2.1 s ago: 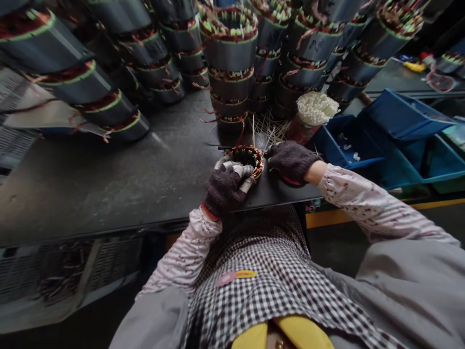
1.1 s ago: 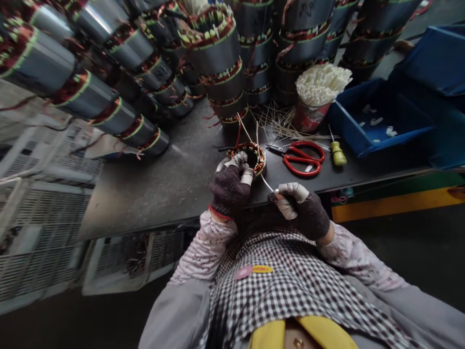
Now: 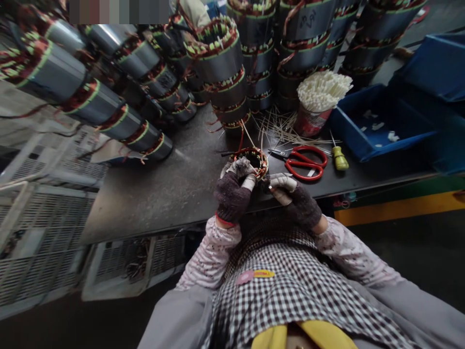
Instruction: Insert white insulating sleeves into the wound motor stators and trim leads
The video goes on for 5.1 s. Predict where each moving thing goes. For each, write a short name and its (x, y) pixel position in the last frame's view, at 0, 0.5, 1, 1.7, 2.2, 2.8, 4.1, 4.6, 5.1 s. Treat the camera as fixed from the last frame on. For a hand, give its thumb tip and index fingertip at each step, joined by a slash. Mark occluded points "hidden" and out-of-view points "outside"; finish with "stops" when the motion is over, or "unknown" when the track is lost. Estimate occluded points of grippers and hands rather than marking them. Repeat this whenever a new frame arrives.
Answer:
wound motor stator: (250, 166) (242, 167) (239, 166) (233, 161) (241, 152) (245, 156) (239, 175) (233, 173) (243, 173)
red-handled scissors: (302, 162) (302, 162) (302, 162) (302, 162) (302, 162) (302, 162) (300, 173) (302, 164) (300, 180)
thin white insulating sleeve: (267, 185) (261, 178) (262, 176) hidden hidden hidden hidden hidden hidden
left hand: (251, 172)/(249, 161) (259, 176)/(259, 174) (258, 177)/(260, 174) (256, 176)/(259, 173) (254, 174)/(257, 171) (262, 186)/(267, 176) (255, 189)/(243, 176) (252, 189)/(242, 176) (257, 192)/(242, 174)
right hand: (272, 189)/(269, 187) (260, 180)/(261, 178) (261, 178)/(260, 177) (259, 171)/(254, 171) (250, 173)/(247, 172) (244, 147)/(243, 145) (305, 186)/(315, 177) (298, 174)/(302, 154) (299, 191)/(298, 170)

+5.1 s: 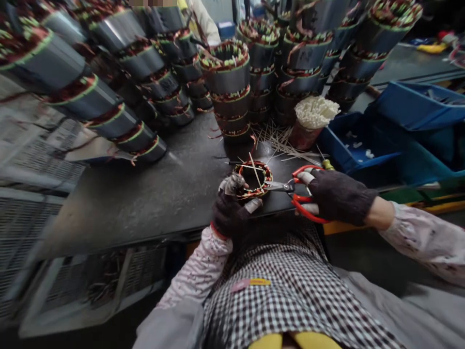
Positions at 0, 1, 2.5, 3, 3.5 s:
wound motor stator: (254, 180) hidden hidden (259, 13) (257, 22)
stack of wound stators: (230, 99) (230, 99) hidden (261, 89) (257, 92)
red-handled scissors: (298, 189) (283, 166) (281, 167) stops
right hand: (297, 200)/(295, 180) (285, 168)/(285, 163) (285, 167)/(285, 166) stops

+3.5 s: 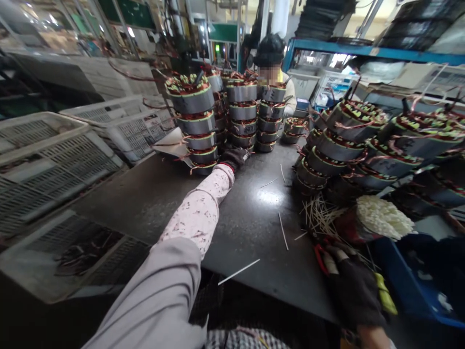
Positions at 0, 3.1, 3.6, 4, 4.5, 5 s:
wound motor stator: (242, 90) (302, 254) (296, 254) (298, 260) (295, 258) (295, 257)
wound motor stator: (243, 111) (248, 134) stops
stack of wound stators: (243, 139) (252, 170) stops
red-handled scissors: (321, 252) (343, 261) stops
thin white insulating sleeve: hidden hidden (377, 318) (326, 295) (301, 299) (304, 299)
left hand: (250, 159)/(246, 153) (283, 259)/(273, 248) (282, 256)/(281, 249) (283, 261)/(283, 257) (279, 258)/(278, 240) (279, 257)/(278, 238)
right hand: (329, 252)/(322, 248) (390, 231)/(388, 234) (394, 341)/(392, 334) (336, 342)/outside outside/(304, 338) (309, 339)/(302, 319)

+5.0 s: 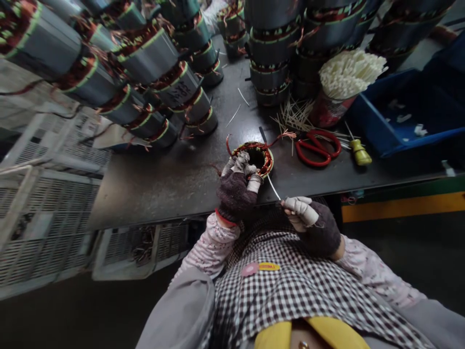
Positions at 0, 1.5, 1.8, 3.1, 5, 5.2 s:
thin white insulating sleeve: (275, 189) (262, 171) (261, 171) (271, 142) (281, 125) (281, 125)
left hand: (255, 173)/(250, 159) (259, 172)/(259, 170) (260, 173)/(260, 171) (247, 185)/(251, 175) (259, 172)/(257, 158) (260, 174)/(255, 158)
right hand: (287, 211)/(273, 201) (264, 176)/(261, 174) (264, 173)/(258, 169) (259, 165)/(266, 143) unknown

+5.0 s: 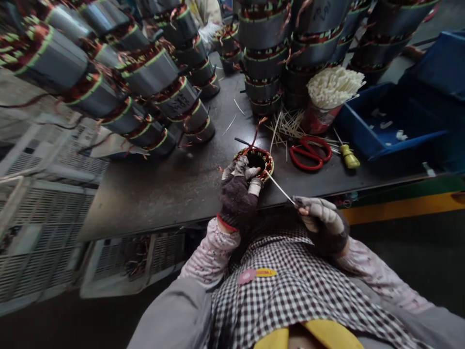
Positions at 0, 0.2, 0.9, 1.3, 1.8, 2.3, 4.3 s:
thin white insulating sleeve: (274, 134) (274, 133) (275, 133) (275, 134) (274, 134) (280, 154) hidden
thin white insulating sleeve: hidden (277, 196) (262, 176) (264, 178) (264, 178) (254, 163) (254, 119)
left hand: (256, 178)/(253, 164) (256, 179)/(251, 164) (260, 177)/(260, 176) (261, 178)/(262, 175) (261, 180)/(259, 170) (262, 180)/(262, 178) (252, 174)/(251, 160)

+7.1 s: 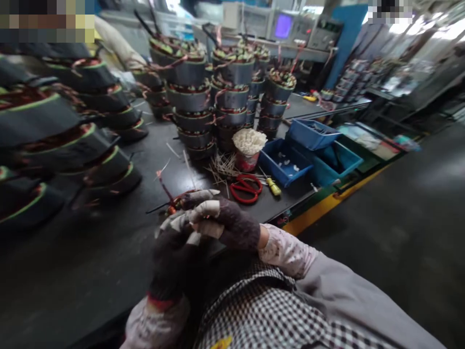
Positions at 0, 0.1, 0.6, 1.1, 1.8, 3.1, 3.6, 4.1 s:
wound motor stator: (185, 210) (191, 209) (185, 216) (199, 216) (200, 215) (192, 195) (177, 180) (177, 180)
wound motor stator: (29, 116) (29, 116) (29, 116) (29, 116) (29, 116) (29, 116) (39, 115) (21, 112)
red-handled scissors: (243, 187) (243, 187) (243, 187) (242, 190) (244, 210) (241, 197) (246, 193) (246, 193)
left hand: (200, 226)/(200, 214) (202, 227)/(203, 217) (209, 227)/(205, 224) (205, 231)/(191, 215) (201, 235)/(187, 225) (198, 212)/(176, 197) outside (56, 109)/(14, 127)
right hand: (195, 228)/(195, 229) (204, 223)/(206, 224) (190, 193)/(188, 191) (240, 197)/(244, 190) (244, 219)/(248, 207) (240, 202)/(247, 197) (211, 207)/(208, 200) (206, 210)/(204, 210)

